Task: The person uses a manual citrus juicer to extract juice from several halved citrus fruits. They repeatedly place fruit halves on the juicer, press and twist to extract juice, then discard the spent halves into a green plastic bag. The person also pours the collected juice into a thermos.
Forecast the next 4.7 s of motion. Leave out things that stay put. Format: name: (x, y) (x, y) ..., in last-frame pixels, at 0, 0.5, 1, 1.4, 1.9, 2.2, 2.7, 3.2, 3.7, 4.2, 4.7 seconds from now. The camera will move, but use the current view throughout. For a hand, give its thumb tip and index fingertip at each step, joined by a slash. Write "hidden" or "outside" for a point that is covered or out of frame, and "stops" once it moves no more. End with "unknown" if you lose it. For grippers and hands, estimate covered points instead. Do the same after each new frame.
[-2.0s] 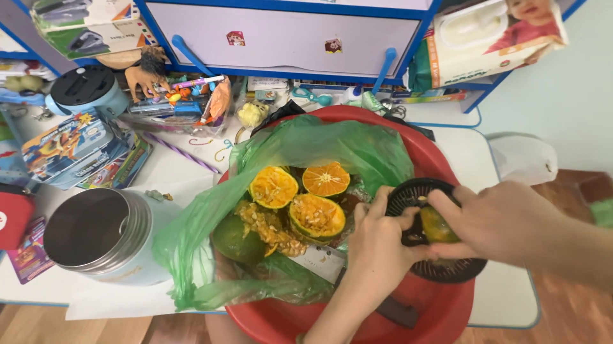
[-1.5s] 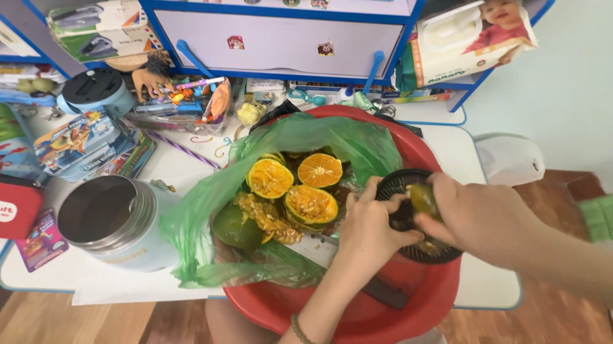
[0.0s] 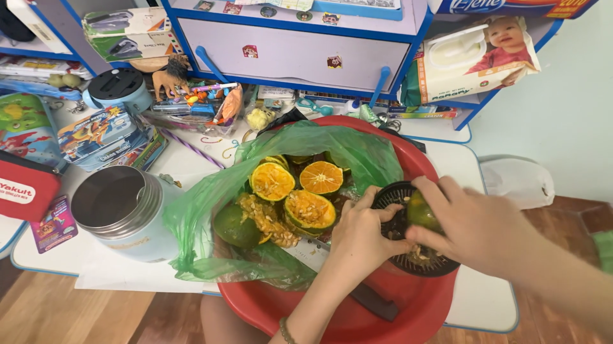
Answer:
green orange half (first): (422, 213) (417, 221) (417, 207) (406, 209) (492, 203) (474, 207) (417, 217) (428, 196) (447, 189) (276, 184) (278, 177)
right hand: (416, 235)/(426, 181) (428, 247)/(438, 204) (415, 204)/(436, 198) (413, 226)/(434, 205) (474, 169)/(441, 188) (479, 192)/(454, 172) (426, 240)/(426, 185) (426, 169)/(429, 181) (447, 185)/(427, 169) (311, 182)/(308, 161) (342, 195)/(306, 161)

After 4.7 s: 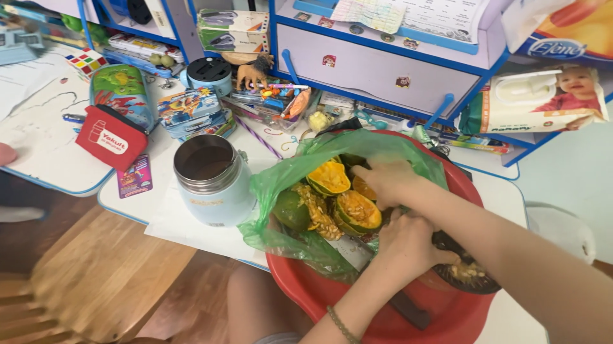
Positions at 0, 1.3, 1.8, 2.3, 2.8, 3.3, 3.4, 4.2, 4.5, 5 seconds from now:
green orange half (second): (365, 186) (490, 245) (489, 258) (475, 244) (496, 244) (477, 249) (474, 249) (488, 250) (482, 243) (473, 236)
left hand: (451, 264)/(438, 231) (451, 267)/(443, 225) (449, 258)/(440, 218) (447, 249)/(439, 216) (454, 260)/(448, 220) (450, 260)/(442, 225) (448, 258)/(441, 226) (454, 262)/(447, 224) stops
right hand: (384, 205)/(355, 167) (493, 276)/(499, 223) (495, 280)/(488, 228) (456, 258)/(487, 227) (522, 273)/(498, 225) (477, 277)/(483, 217) (468, 269)/(486, 222) (494, 237)/(489, 216) (488, 271)/(471, 212) (475, 237)/(468, 211)

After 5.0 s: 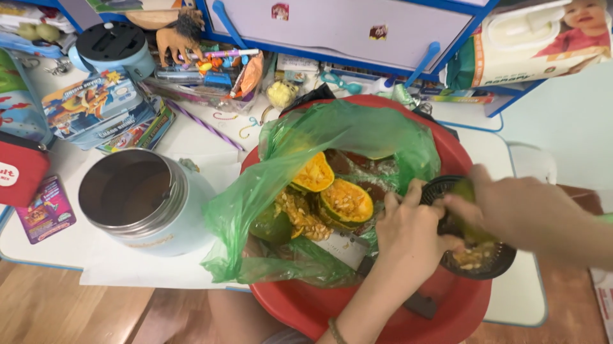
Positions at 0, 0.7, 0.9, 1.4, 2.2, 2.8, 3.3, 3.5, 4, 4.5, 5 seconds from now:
green orange half (second): (467, 210) (466, 224) (464, 211) (474, 218) (474, 218) (468, 218) (463, 218) (456, 215) (513, 189) (492, 213) (477, 225)
left hand: (458, 253)/(444, 211) (457, 252)/(446, 212) (454, 251)/(442, 214) (459, 257)/(441, 210) (466, 260)/(446, 211) (454, 246)/(433, 195) (454, 252)/(442, 204) stops
right hand: (472, 215)/(462, 186) (475, 249)/(479, 200) (451, 216)/(489, 198) (558, 221)/(567, 223) (533, 247)/(532, 251) (425, 212)/(423, 195) (472, 245)/(465, 189) (454, 238)/(468, 188) (514, 156)/(487, 174) (488, 230)/(488, 184) (487, 252)/(467, 191)

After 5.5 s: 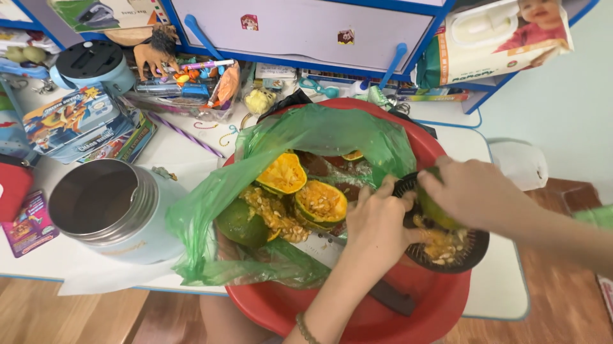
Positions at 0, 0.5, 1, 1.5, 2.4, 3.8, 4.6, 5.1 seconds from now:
green orange half (second): (437, 201) (446, 215) (467, 186) (499, 193) (428, 195) (317, 174) (329, 191) (328, 196)
left hand: (425, 244)/(412, 202) (421, 243)/(412, 201) (421, 243)/(412, 198) (417, 243)/(411, 199) (419, 240)/(412, 199) (295, 189)/(291, 170) (321, 202)/(313, 180) (351, 203)/(311, 171)
right hand: (426, 190)/(425, 174) (456, 238)/(455, 225) (470, 154)/(450, 168) (535, 203)/(494, 145) (422, 191)/(451, 179) (325, 173)/(324, 163) (345, 161)/(329, 136) (339, 137)/(336, 150)

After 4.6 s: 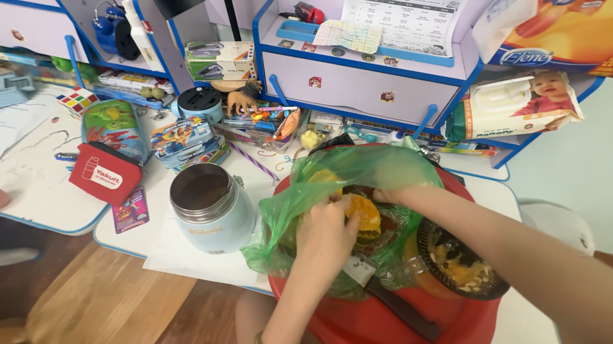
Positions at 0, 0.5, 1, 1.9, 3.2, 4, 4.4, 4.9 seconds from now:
green orange half (third): hidden (392, 192) (396, 206) (360, 195) (518, 226) (478, 248) (491, 278) (480, 250)
green orange half (fourth): hidden (364, 191) (368, 211) (332, 241) (395, 221) (382, 215) stops
left hand: (356, 216)/(350, 198) (381, 217)/(350, 189) (386, 239)/(373, 185) (307, 225)/(340, 229) (394, 206)/(391, 197) (444, 265)/(433, 225) (439, 260)/(434, 222) (442, 254)/(431, 221)
right hand: (378, 192)/(365, 170) (374, 168)/(370, 180) (389, 208)/(386, 189) (364, 223)/(359, 168) (509, 254)/(508, 201) (497, 274)/(481, 221) (509, 305)/(488, 250) (467, 264)/(505, 255)

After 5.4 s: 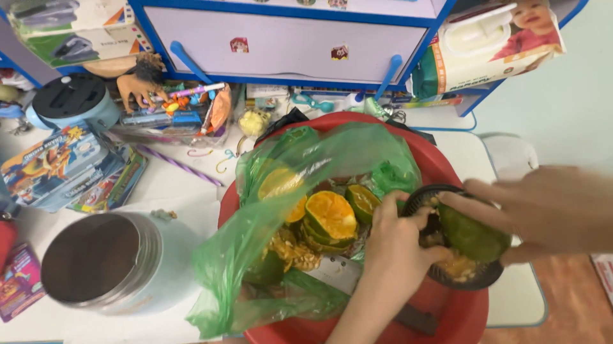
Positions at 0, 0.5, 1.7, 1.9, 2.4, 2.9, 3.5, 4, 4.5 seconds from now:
green orange half (third): (473, 229) (450, 229) (435, 211) (450, 217) (454, 237) (457, 226) (433, 214) (522, 191) (457, 221)
left hand: (444, 257)/(427, 212) (427, 251)/(417, 210) (439, 256)/(425, 221) (443, 262)/(427, 218) (439, 258)/(429, 213) (444, 268)/(425, 222) (437, 263)/(421, 231) (443, 261)/(428, 214) (442, 263)/(427, 215)
right hand: (508, 262)/(441, 191) (447, 257)/(465, 211) (427, 232)/(466, 199) (442, 226)/(469, 197) (460, 270)/(453, 204) (455, 214)/(474, 197) (431, 243)/(460, 205) (531, 154)/(479, 182) (451, 254)/(446, 205)

